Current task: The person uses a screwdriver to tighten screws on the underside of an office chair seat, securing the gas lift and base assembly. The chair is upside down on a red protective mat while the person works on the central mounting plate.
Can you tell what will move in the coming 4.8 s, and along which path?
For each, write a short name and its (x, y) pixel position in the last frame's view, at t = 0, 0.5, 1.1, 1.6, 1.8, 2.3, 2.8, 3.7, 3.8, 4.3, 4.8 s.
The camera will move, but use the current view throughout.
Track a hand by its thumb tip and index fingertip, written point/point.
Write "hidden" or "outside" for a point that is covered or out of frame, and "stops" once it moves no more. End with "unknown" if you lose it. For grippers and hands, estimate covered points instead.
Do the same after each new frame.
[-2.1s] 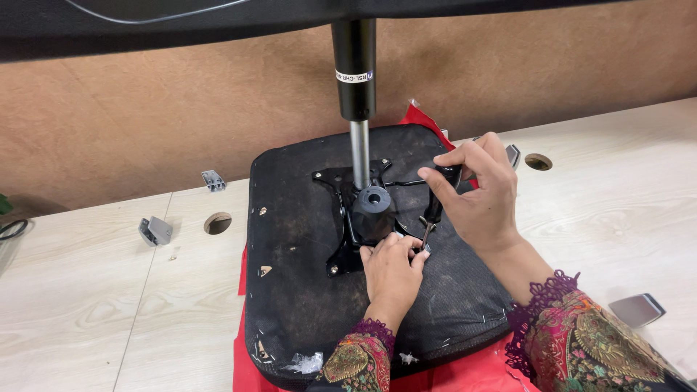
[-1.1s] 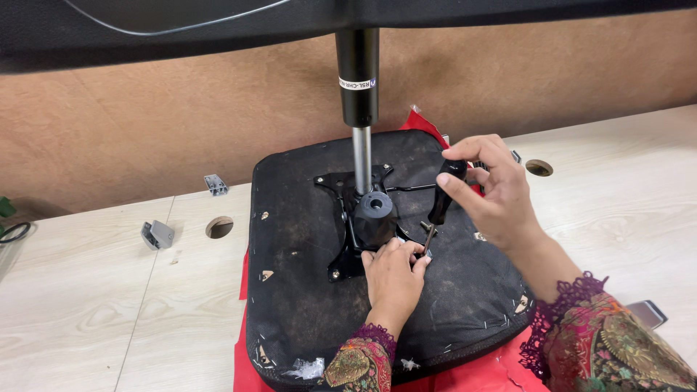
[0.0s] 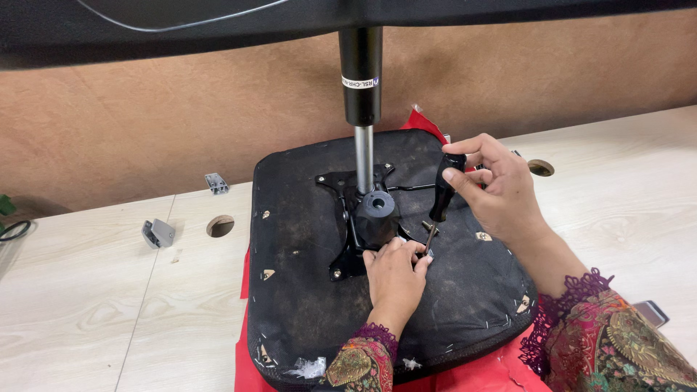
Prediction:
right hand: (446, 175)/(448, 155) (438, 174)/(443, 154) (431, 181)/(447, 159) (442, 182)/(442, 156) (434, 180)/(455, 154) (442, 178)/(439, 157) (427, 180)/(447, 162) (433, 192)/(429, 161) (434, 189)/(429, 160) (434, 182)/(454, 157) (439, 196)/(448, 161)

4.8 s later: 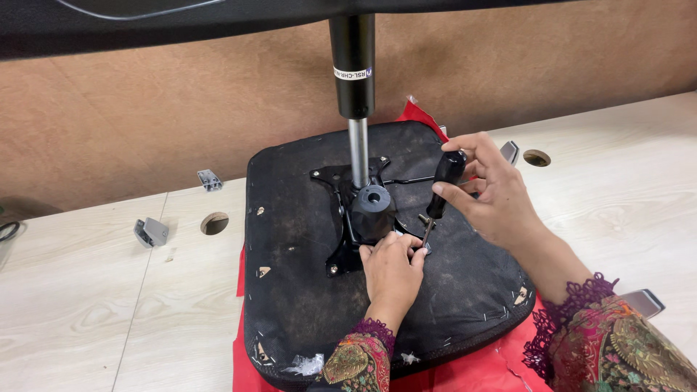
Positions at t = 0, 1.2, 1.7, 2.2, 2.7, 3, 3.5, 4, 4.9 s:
black-handled screwdriver: (439, 197) (425, 197) (418, 198) (422, 195) (430, 199) (431, 201) (438, 200) (508, 183) (438, 199)
right hand: (436, 188)/(445, 151) (421, 182)/(416, 155) (410, 195)/(408, 156) (418, 196)/(417, 154) (426, 196)/(435, 155) (425, 198)/(421, 160) (437, 200)/(434, 153) (519, 168)/(546, 159) (424, 225)/(421, 216)

